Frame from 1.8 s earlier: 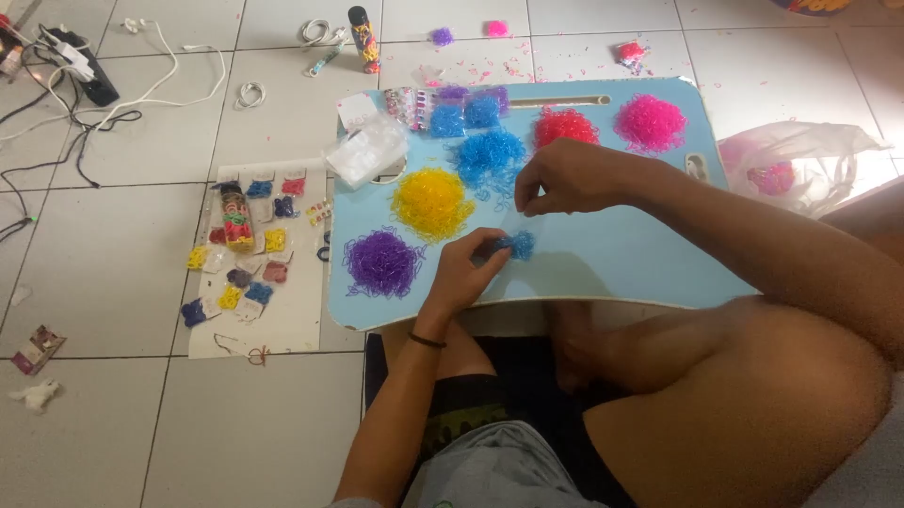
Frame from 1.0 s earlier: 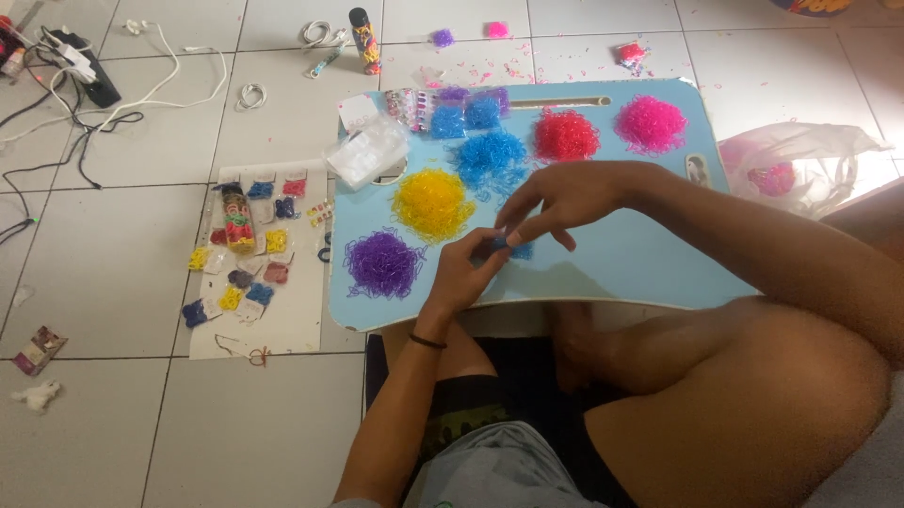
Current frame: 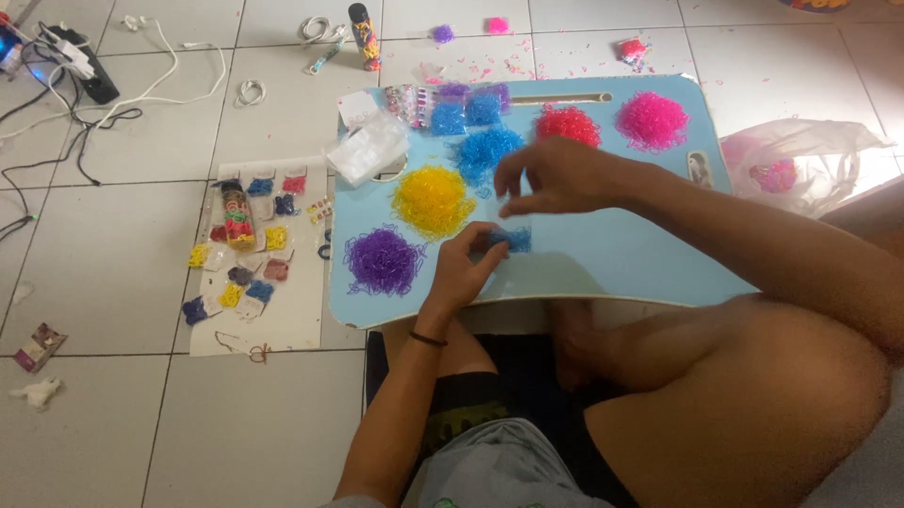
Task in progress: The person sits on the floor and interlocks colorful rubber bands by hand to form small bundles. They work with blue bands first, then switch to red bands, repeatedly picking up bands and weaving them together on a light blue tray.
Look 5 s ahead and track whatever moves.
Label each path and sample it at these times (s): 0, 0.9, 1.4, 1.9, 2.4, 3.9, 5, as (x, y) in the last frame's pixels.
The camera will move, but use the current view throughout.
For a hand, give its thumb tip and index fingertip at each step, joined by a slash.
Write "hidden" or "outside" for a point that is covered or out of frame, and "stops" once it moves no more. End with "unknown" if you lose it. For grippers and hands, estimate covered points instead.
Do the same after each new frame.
small clear bag of blue rubber bands: (516, 238) (509, 234) (501, 235) (493, 228) (490, 223) (515, 239) (520, 240)
left hand: (502, 248)/(502, 237) (495, 236)/(496, 233) (494, 237)/(494, 236) (496, 237)/(496, 235) (490, 233)/(489, 228) (508, 250)/(507, 242) (509, 252)/(507, 242)
right hand: (505, 207)/(496, 191) (510, 226)/(510, 225) (511, 231)/(511, 228) (508, 233)/(508, 225) (508, 227)/(506, 217) (525, 193)/(514, 180) (537, 191)/(521, 191)

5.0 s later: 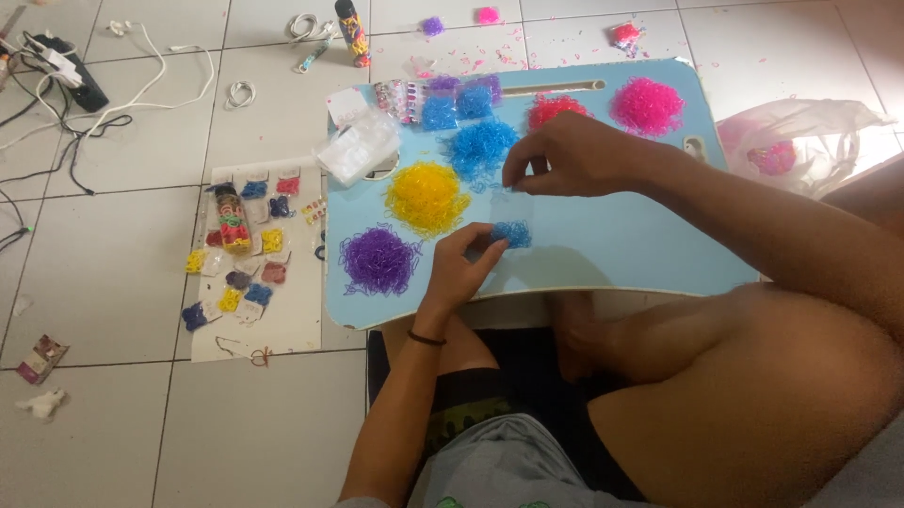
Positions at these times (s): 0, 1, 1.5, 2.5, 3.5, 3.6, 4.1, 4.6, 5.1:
right hand: (526, 182)/(510, 183) (506, 238)/(522, 229) (504, 232)/(510, 229) (501, 248)/(510, 202) (495, 193)/(492, 187) (494, 189)/(492, 187) (516, 180)/(513, 164) (536, 181)/(528, 172) (530, 208)/(524, 202)

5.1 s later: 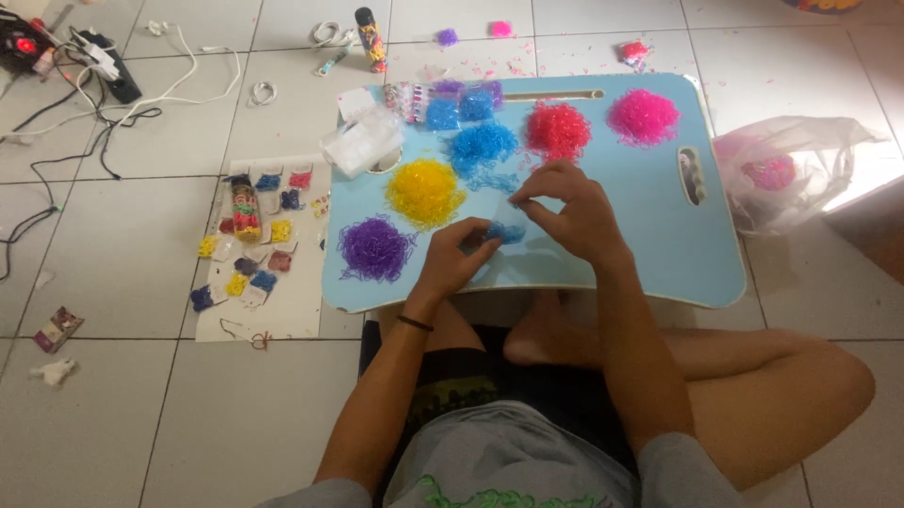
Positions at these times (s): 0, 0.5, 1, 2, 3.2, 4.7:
right hand: (523, 201)/(517, 194) (521, 214)/(510, 206) (522, 212)/(509, 201) (514, 203)/(519, 203) (506, 232)/(507, 229) (505, 239)/(508, 235)

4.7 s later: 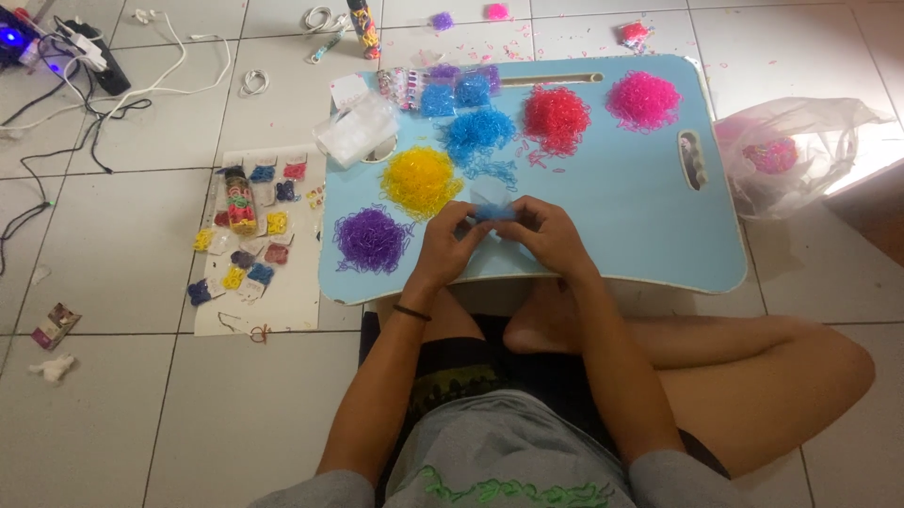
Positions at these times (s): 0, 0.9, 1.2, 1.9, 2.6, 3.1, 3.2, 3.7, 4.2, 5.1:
small clear bag of blue rubber bands: (493, 207) (494, 210) (495, 211) (494, 211) (494, 216) (492, 220) (493, 218) (498, 224) (498, 223) (503, 231)
right hand: (502, 228)/(505, 224) (503, 229)/(507, 227) (509, 222)/(509, 219) (534, 200)/(530, 185) (494, 168)/(493, 157) (502, 160)/(495, 162) (509, 157)/(505, 154) (505, 186)/(491, 180) (500, 188)/(493, 191) (489, 198)/(505, 219)

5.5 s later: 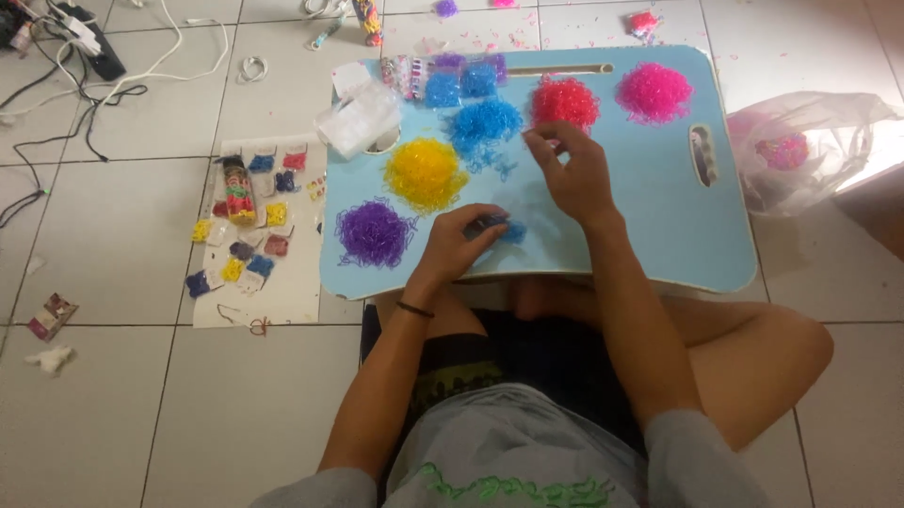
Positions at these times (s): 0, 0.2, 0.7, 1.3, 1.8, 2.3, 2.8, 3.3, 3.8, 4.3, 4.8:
small clear bag of blue rubber bands: (511, 230) (512, 231) (512, 231) (511, 226) (511, 228) (511, 228) (488, 203) (478, 199) (485, 201) (499, 213) (505, 218)
left hand: (503, 230)/(503, 213) (504, 233)/(504, 216) (506, 231)/(506, 216) (503, 228)/(502, 213) (504, 229)/(503, 217) (503, 230)/(503, 216) (480, 204)/(477, 191) (469, 196)/(464, 185) (476, 197)/(472, 188) (492, 212)/(491, 202) (495, 221)/(496, 207)
right hand: (532, 138)/(529, 137) (513, 144)/(514, 132) (489, 123)/(489, 124) (522, 144)/(520, 134) (518, 174)/(510, 167) (514, 191)/(504, 189) (516, 270)/(512, 233) (496, 207)/(497, 173) (506, 184)/(504, 182) (534, 161)/(524, 157) (522, 185)/(500, 181)

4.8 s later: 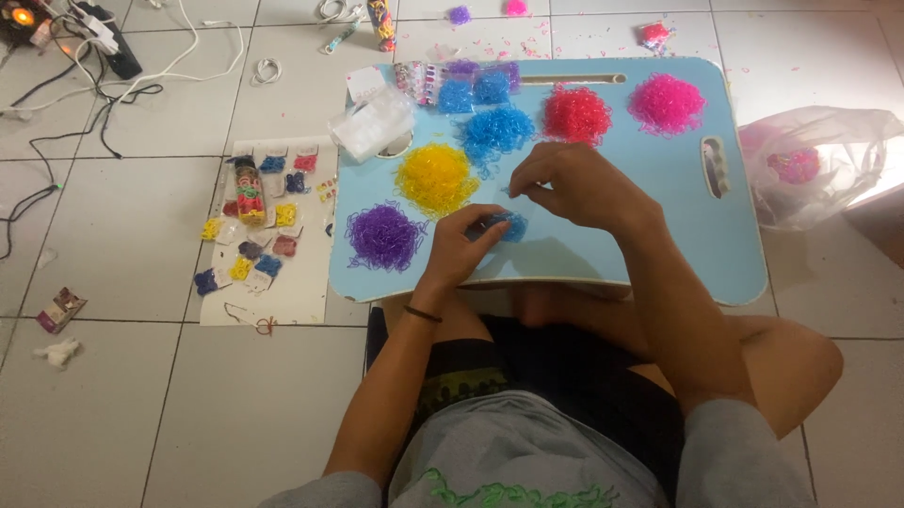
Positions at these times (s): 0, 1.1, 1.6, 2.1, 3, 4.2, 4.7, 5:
small clear bag of blue rubber bands: (513, 224) (515, 222) (515, 223) (514, 223) (516, 204) (533, 183) (534, 187) (520, 196)
left hand: (502, 227)/(503, 213) (505, 228)/(506, 211) (504, 229)/(505, 212) (503, 229)/(503, 210) (496, 228)/(480, 199) unknown
right hand: (531, 192)/(509, 188) (525, 189)/(508, 182) (499, 186)/(504, 207) (512, 187)/(509, 180) (529, 212)/(530, 205) (539, 190)/(542, 184) (541, 194)/(547, 181) (534, 206)/(538, 191)

